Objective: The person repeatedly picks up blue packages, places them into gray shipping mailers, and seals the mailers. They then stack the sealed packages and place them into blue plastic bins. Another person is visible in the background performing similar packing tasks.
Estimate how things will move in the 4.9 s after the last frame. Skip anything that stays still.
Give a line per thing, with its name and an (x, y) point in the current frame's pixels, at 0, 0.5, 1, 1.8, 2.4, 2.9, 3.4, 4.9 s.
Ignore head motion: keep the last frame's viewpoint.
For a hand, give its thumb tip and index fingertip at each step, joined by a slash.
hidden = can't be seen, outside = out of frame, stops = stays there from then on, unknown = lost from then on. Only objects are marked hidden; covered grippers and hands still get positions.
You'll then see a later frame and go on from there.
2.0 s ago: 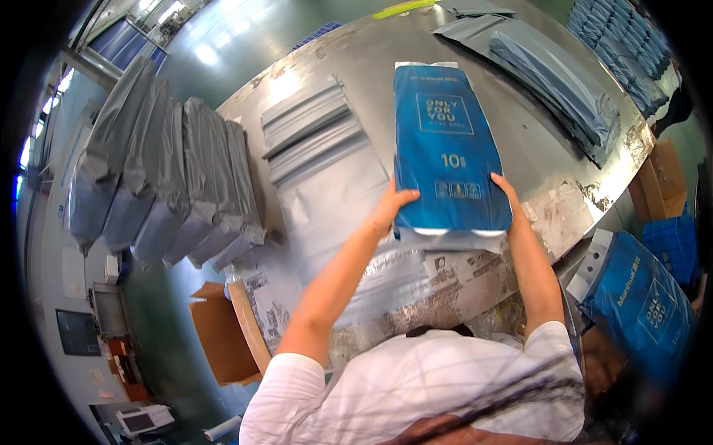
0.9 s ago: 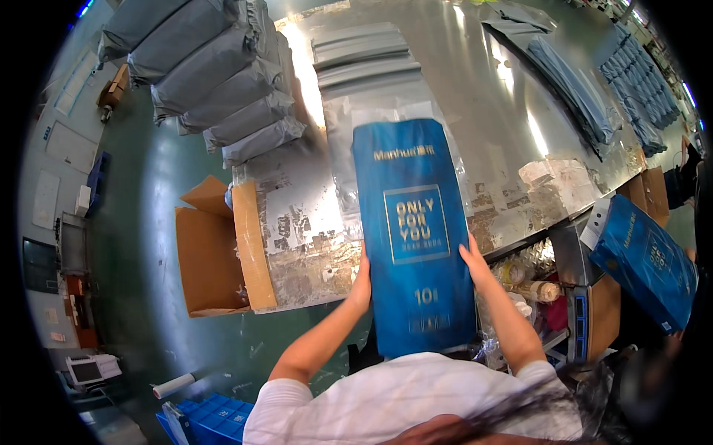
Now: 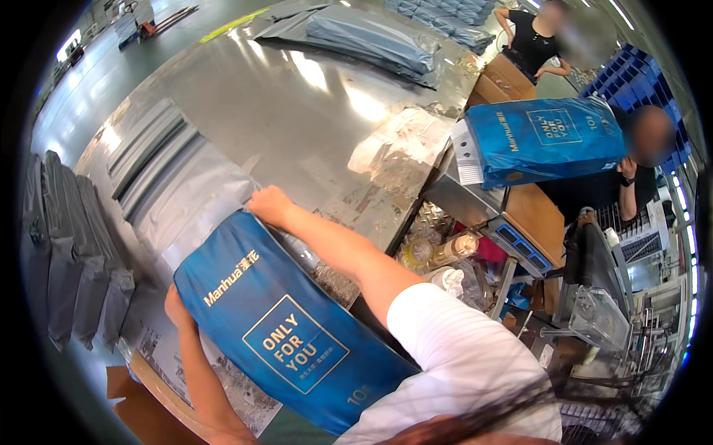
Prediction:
blue tissue package: (292, 332) (285, 328) (284, 327) (297, 330) (331, 355) hidden hidden hidden
gray shipping mailer: (195, 206) (193, 207) (181, 218) (194, 232) (236, 280) (211, 250) (212, 225) (298, 263)
left hand: (181, 285)/(182, 280) (171, 284)/(169, 282) (171, 285)/(170, 282) (195, 305)/(193, 303) (276, 376)/(271, 374) (235, 356)/(237, 357) (244, 342)/(244, 350) (300, 307)/(296, 311)
right hand: (258, 210)/(250, 203) (255, 202)/(252, 198) (245, 199)/(240, 195) (269, 219)/(268, 217) (350, 297)/(352, 293) (308, 261)/(307, 258) (313, 299)/(310, 285) outside

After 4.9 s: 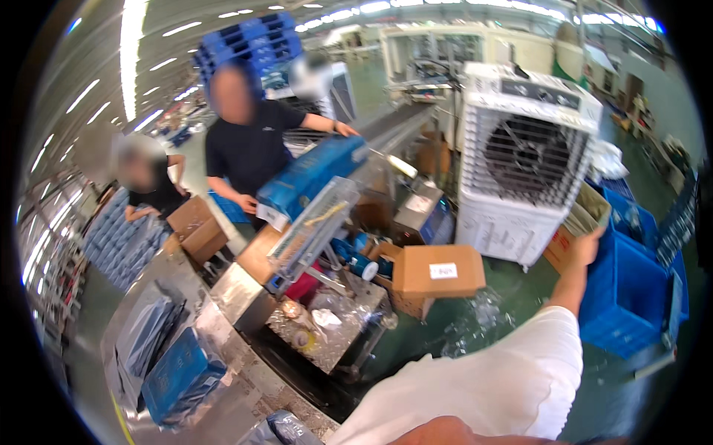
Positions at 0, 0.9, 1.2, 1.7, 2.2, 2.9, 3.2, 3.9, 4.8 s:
gray shipping mailer: (278, 431) outside outside outside outside outside outside outside outside
left hand: (325, 433)/(331, 436) outside outside outside outside outside outside outside outside
right hand: (572, 251)/(582, 244) (341, 430)/(337, 428) (331, 442)/outside (316, 431)/(298, 439) (314, 420)/(296, 427) (305, 422)/(310, 423) outside (274, 415)/(275, 422) (271, 440)/(277, 436)

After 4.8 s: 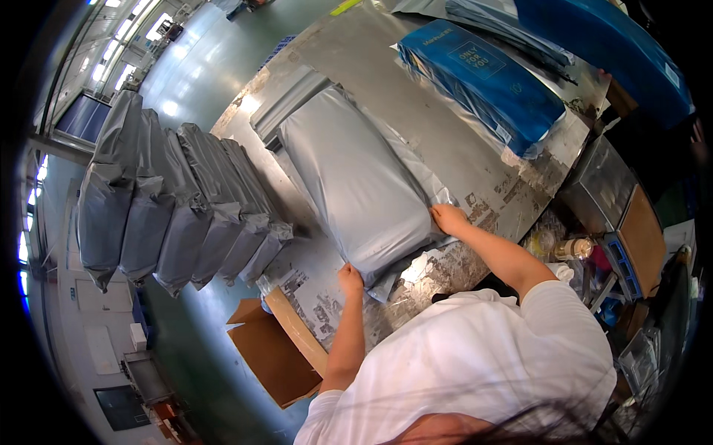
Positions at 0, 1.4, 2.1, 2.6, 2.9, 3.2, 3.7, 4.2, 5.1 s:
gray shipping mailer: (356, 187) (78, 136) (73, 185) stops
blue tissue package: (607, 50) (607, 50) (607, 50) (607, 50) (512, 73) (496, 80) (507, 81) (537, 77) (546, 74)
left hand: (349, 260)/(353, 264) (41, 257)/(42, 246) (382, 202)/(367, 181) (397, 223)/(390, 202) (464, 156)/(456, 150) (448, 159)/(446, 153) (447, 142)/(452, 147) (478, 120)/(481, 127) (476, 113)/(481, 129)

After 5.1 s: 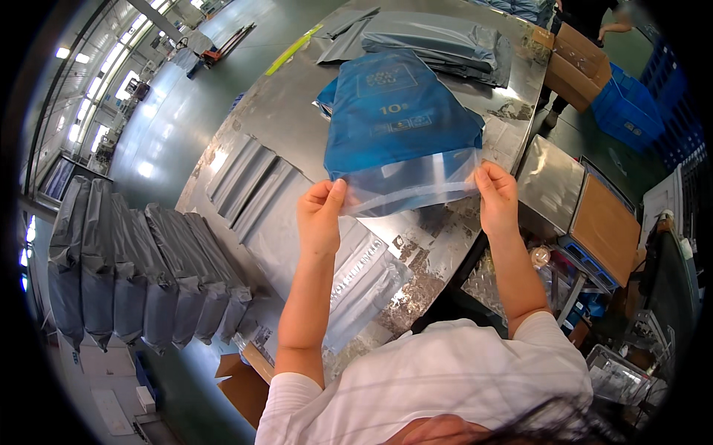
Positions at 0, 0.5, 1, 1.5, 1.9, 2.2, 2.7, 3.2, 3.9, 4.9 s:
blue tissue package: (399, 120) (401, 122) (404, 120) (415, 136) (414, 146) (388, 230) (385, 323) (391, 323) (384, 330) hidden
gray shipping mailer: (312, 245) (312, 245) (312, 245) (312, 245) (312, 245) (312, 245) (312, 245) (290, 238) (293, 249) (353, 286)
left hand: (341, 182)/(349, 195) (352, 193)/(350, 187) (360, 201)/(357, 195) (369, 213)/(376, 217) (383, 196)/(383, 181) (380, 338)/(351, 296) (325, 335)/(322, 330) (303, 298)/(304, 296) (297, 309)/(295, 307) (377, 378)/(376, 374)
right hand: (480, 171)/(473, 182) (481, 168)/(474, 181) (481, 171)/(474, 183) (492, 166)/(484, 169) (466, 162)/(454, 164) (447, 240)/(431, 239) (428, 336)/(416, 304) (360, 237)/(358, 233) (364, 245)/(365, 241) (448, 326)/(438, 322)

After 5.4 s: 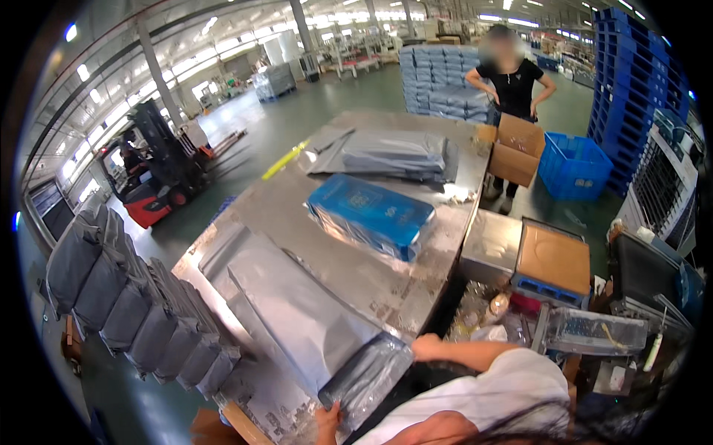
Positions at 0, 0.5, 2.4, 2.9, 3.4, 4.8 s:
gray shipping mailer: (306, 323) (304, 312) (298, 313) (293, 307) (276, 294) hidden
gray shipping mailer: (369, 377) (369, 377) (369, 377) (369, 377) (369, 377) (317, 335)
left hand: (337, 405)/(336, 411) (332, 405)/(333, 406) (310, 393)/(316, 385) (291, 369)/(297, 378) (264, 326)/(254, 317) (282, 308)/(279, 305)
right hand: (410, 363)/(414, 358) (329, 398)/(326, 394) (385, 327)/(376, 330) (354, 311)/(365, 318) (328, 297)/(321, 308) (358, 346)/(353, 340)

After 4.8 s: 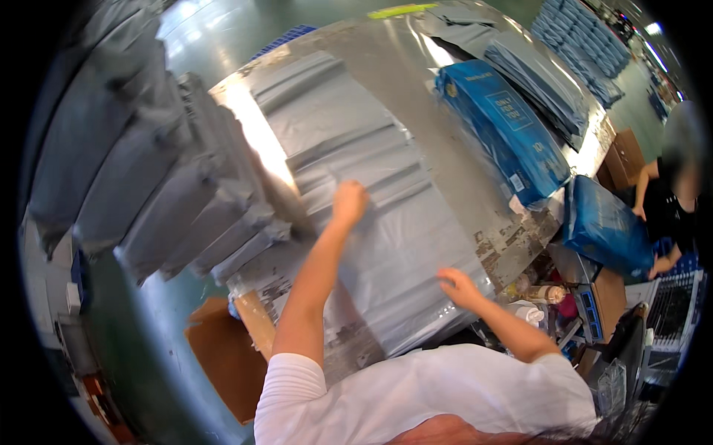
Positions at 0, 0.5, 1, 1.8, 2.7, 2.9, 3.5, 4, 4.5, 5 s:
blue tissue package: (501, 131) (501, 131) (479, 139) (508, 126) (490, 145) (498, 139) (517, 141) (520, 183) (652, 235) outside
gray shipping mailer: (396, 245) (390, 196) (387, 162) (387, 162) (387, 162) (387, 162) (387, 162) (387, 162) hidden hidden
left hand: (367, 196)/(364, 190) (320, 121)/(318, 118) (453, 179)/(452, 177) (488, 156)/(490, 166) (470, 213)/(469, 216) (470, 197)/(470, 207) (473, 176)/(466, 185) (541, 263)/(536, 255) (516, 388)/(518, 362) outside
right hand: (443, 281)/(440, 271) (532, 171)/(536, 160) (531, 184)/(530, 174) (557, 168)/(555, 174) (520, 221)/(521, 226) (522, 214)/(522, 219) (545, 195)/(530, 196) (514, 208)/(496, 196) (629, 366)/(633, 323) outside

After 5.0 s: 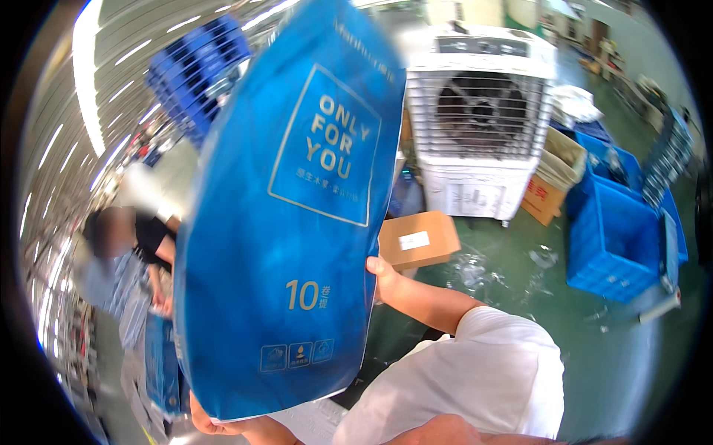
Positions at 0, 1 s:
blue tissue package: (292, 222) (608, 229)
left hand: (215, 412)/(214, 396) (597, 182)/(593, 187)
right hand: (366, 260)/(329, 240) (615, 263)/(600, 260)

